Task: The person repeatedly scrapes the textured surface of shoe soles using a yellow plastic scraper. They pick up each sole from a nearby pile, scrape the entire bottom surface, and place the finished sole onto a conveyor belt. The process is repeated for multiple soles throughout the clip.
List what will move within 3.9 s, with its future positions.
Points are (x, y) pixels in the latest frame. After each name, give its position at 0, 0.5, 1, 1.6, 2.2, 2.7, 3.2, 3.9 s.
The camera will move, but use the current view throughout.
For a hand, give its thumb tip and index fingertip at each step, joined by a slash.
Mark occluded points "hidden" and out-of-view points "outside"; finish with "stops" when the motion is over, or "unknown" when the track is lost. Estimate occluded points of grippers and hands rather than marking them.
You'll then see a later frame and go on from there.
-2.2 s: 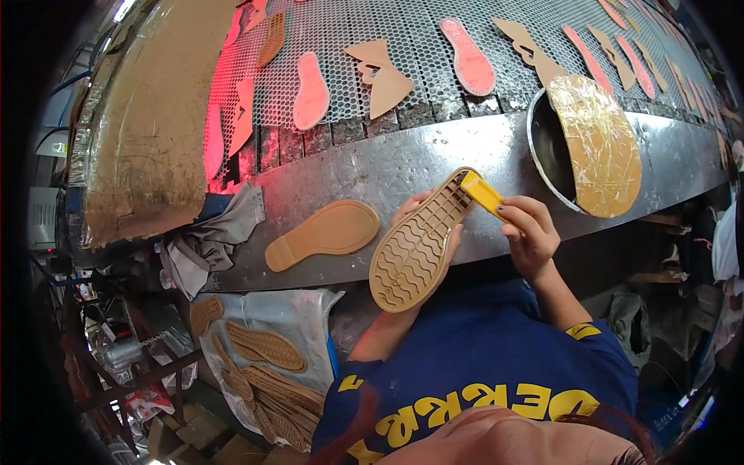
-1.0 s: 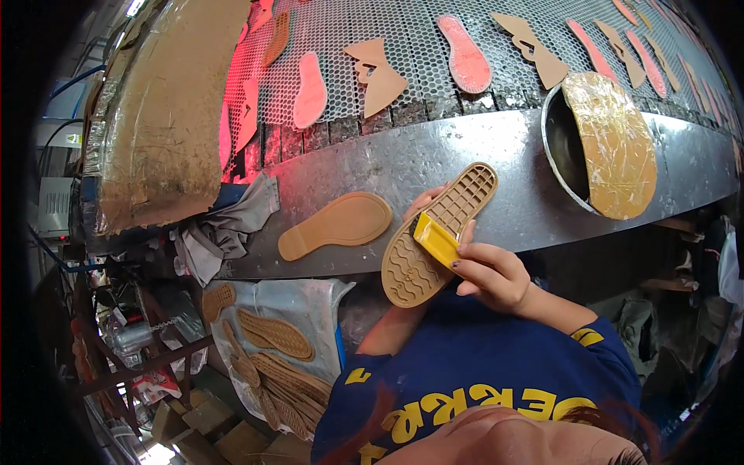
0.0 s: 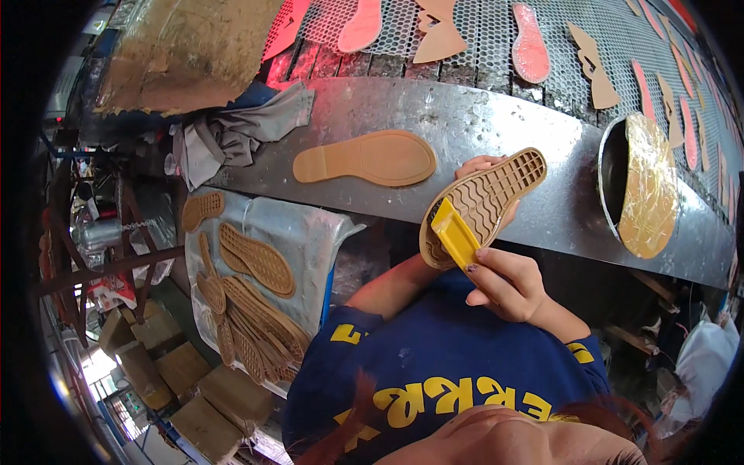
yellow plastic scraper brush: (457, 236) (451, 256) (486, 251) (559, 163) (498, 218) (500, 228) (499, 216) (588, 184)
tan rubber shoe sole: (480, 206) (481, 202) (478, 200) (463, 173) (465, 196) (477, 200) (479, 194) (470, 26)
left hand: (516, 202)/(503, 165) (518, 202)/(514, 170) (515, 204)/(504, 161) (456, 153)/(499, 152) (449, 172)/(486, 187) (462, 170)/(507, 179) (460, 170)/(502, 175) outside/(493, 16)
right hand: (461, 297)/(475, 267) (471, 313)/(475, 285) (512, 294)/(516, 278) (562, 180)/(569, 165) (499, 228)/(494, 207) (503, 239)/(495, 218) (495, 227)/(487, 213) (586, 188)/(594, 186)

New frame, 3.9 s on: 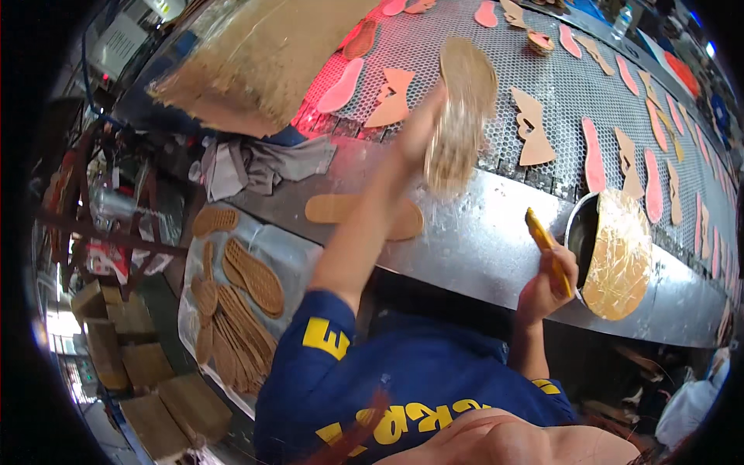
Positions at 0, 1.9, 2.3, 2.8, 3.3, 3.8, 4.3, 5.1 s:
yellow plastic scraper brush: (546, 250) (538, 243) (533, 242) (525, 226) (452, 219) (464, 218) (442, 234) (402, 273)
tan rubber shoe sole: (460, 114) (363, 72) stops
tan rubber shoe sole: (349, 213) (402, 223) (404, 227) (404, 231) (421, 239) (429, 245) (429, 246) (422, 237)
left hand: (441, 90)/(475, 108) (373, 224)/(415, 234) (379, 224)/(417, 236) (383, 226)/(417, 237) (398, 235)/(429, 248) (405, 242)/(435, 256) (400, 231)/(433, 256) (388, 212)/(437, 228)
right hand: (544, 254)/(551, 251) (537, 247)/(543, 241) (535, 242)/(538, 237) (524, 236)/(538, 228) (435, 242)/(454, 224) (449, 236)/(467, 221) (436, 253)/(448, 238) (394, 292)/(407, 275)

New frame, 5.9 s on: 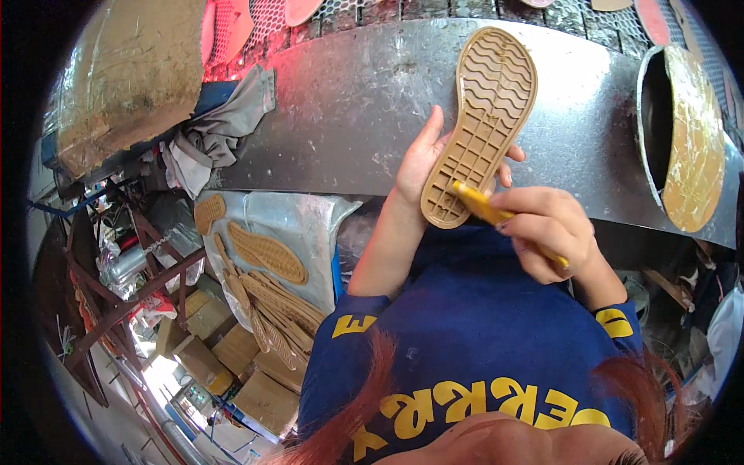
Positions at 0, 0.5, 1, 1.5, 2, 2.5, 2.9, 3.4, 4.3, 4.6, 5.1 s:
yellow plastic scraper brush: (500, 217) (661, 163) (658, 158) (552, 158) (526, 167) (562, 155) (545, 167) (432, 206) (410, 243) (426, 253) (558, 135)
tan rubber shoe sole: (482, 124) (436, 141) (456, 169) (459, 172) (462, 171) (459, 169) (463, 171) (465, 165) (466, 162) (463, 167) (435, 127)
left hand: (433, 105)/(510, 119) (450, 169)/(425, 85) (494, 178)/(463, 118) (495, 178)/(466, 120) (507, 190)/(463, 122) (495, 176)/(466, 122) (501, 178)/(469, 123) (508, 170)/(478, 111) (513, 169)/(500, 117) (506, 166)/(486, 113) (480, 146)/(461, 89)
right hand: (513, 234)/(506, 224) (664, 170)/(674, 163) (663, 173)/(672, 166) (539, 200)/(560, 166) (515, 221)/(537, 182) (547, 181)/(571, 166) (527, 207)/(554, 180) (424, 264)/(448, 234) (425, 296)/(434, 273) (453, 292)/(456, 284) (579, 156)/(594, 137)

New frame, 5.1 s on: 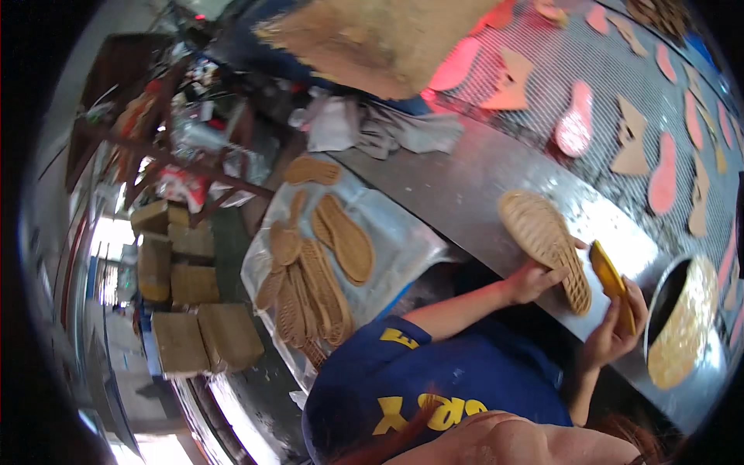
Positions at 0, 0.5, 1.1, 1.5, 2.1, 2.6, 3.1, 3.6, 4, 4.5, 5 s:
yellow plastic scraper brush: (611, 282) (596, 264) (605, 261) (610, 272) (553, 285) (521, 300) (585, 285) (622, 270) (625, 275) (640, 271) (628, 281)
tan rubber shoe sole: (546, 245) (545, 277) (540, 273) (541, 277) (545, 274) (550, 274) (553, 272) (552, 275) (556, 277) (599, 171) (591, 45)
left hand: (566, 271)/(572, 232) (555, 247)/(580, 276) (547, 246)/(577, 270) (549, 247)/(578, 270) (550, 246)/(576, 275) (556, 239)/(586, 258) (552, 244)/(577, 271) (560, 244)/(587, 263) (562, 249)/(587, 264) (595, 124)/(622, 131) (548, 218)/(545, 161)
right hand: (616, 300)/(630, 290) (602, 277)/(603, 264) (606, 272)/(610, 263) (612, 282)/(615, 269) (562, 303)/(559, 299) (538, 321)/(533, 316) (590, 297)/(594, 286) (622, 277)/(626, 268) (626, 281)/(630, 274) (640, 290)/(645, 290) (631, 298)/(634, 292)

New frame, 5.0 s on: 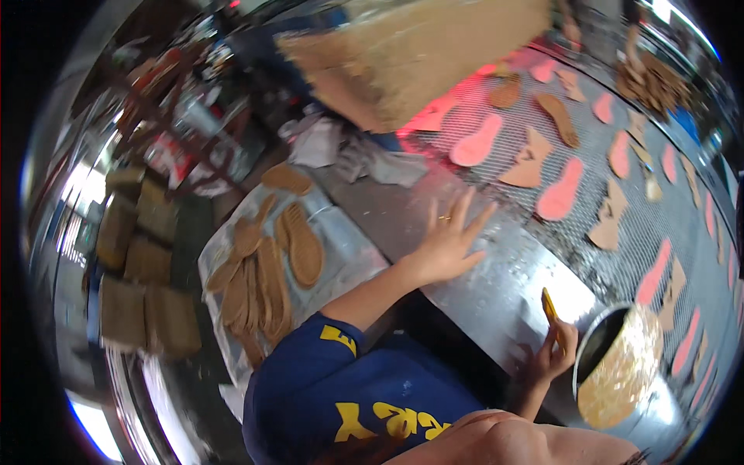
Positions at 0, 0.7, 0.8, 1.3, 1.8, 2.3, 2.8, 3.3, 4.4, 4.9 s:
yellow plastic scraper brush: (551, 312) (551, 316) (551, 318) (554, 321) (559, 325) (585, 347) (606, 370) (623, 355) (573, 337) (537, 358)
tan rubber shoe sole: (302, 244) (302, 244) (302, 249) (324, 201) (398, 203) (461, 259) (509, 256) (540, 303) (552, 327) (542, 321)
tan rubber shoe sole: hidden hidden hidden (315, 205) (341, 215) (335, 221) stops
left hand: (483, 250)/(486, 202) (307, 249)/(279, 218) (300, 253)/(281, 225) (321, 234)/(312, 212) (395, 221)/(397, 210) (434, 248)/(447, 237) (500, 281)/(486, 239) (507, 305)/(533, 322) (516, 320)/(544, 334) (510, 307)/(542, 319)
right hand: (554, 327)/(556, 321) (555, 329)/(558, 324) (556, 331)/(558, 325) (560, 333)/(563, 326) (566, 338)/(570, 328) (577, 365)/(582, 365) (608, 371)/(613, 371) (631, 367)/(633, 363) (559, 351)/(580, 343) (522, 370)/(543, 364)

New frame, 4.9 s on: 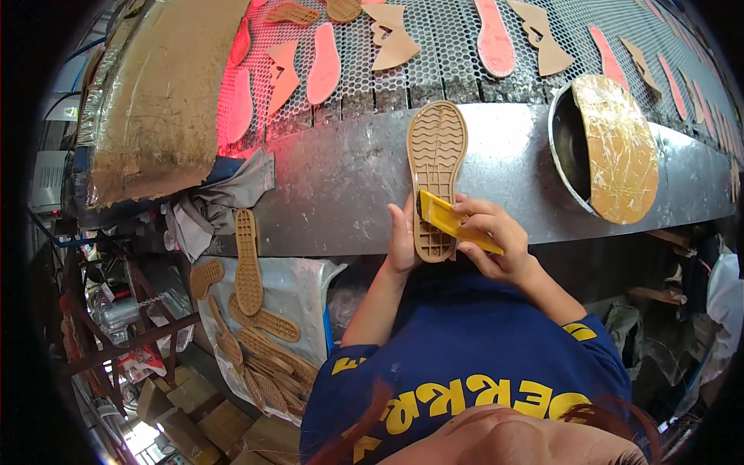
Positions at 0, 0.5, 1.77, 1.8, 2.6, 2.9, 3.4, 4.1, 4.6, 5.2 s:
yellow plastic scraper brush: (456, 222) (449, 259) (573, 163) (574, 164) (470, 200) (441, 233) (474, 193) (486, 211) (513, 194) (462, 207)
tan rubber shoe sole: (436, 179) (437, 183) (391, 213) (394, 214) (395, 224) (400, 227) (398, 227) (410, 227) (387, 199) (420, 216)
left hand: (381, 203)/(436, 176) (370, 201)/(442, 180) (450, 235)/(421, 182) (453, 236)/(424, 184) (458, 209)/(432, 176) (462, 211)/(420, 184) (458, 211)/(425, 181) (466, 208)/(436, 177) (430, 224)/(353, 150) (453, 261)/(383, 203)
right hand: (456, 244)/(465, 222) (454, 283)/(457, 262) (577, 168)/(579, 157) (579, 170)/(583, 158) (467, 229)/(477, 206) (449, 273)/(451, 242) (477, 215)/(485, 198) (491, 231)/(501, 219) (521, 212)/(530, 203) (468, 236)/(476, 212)

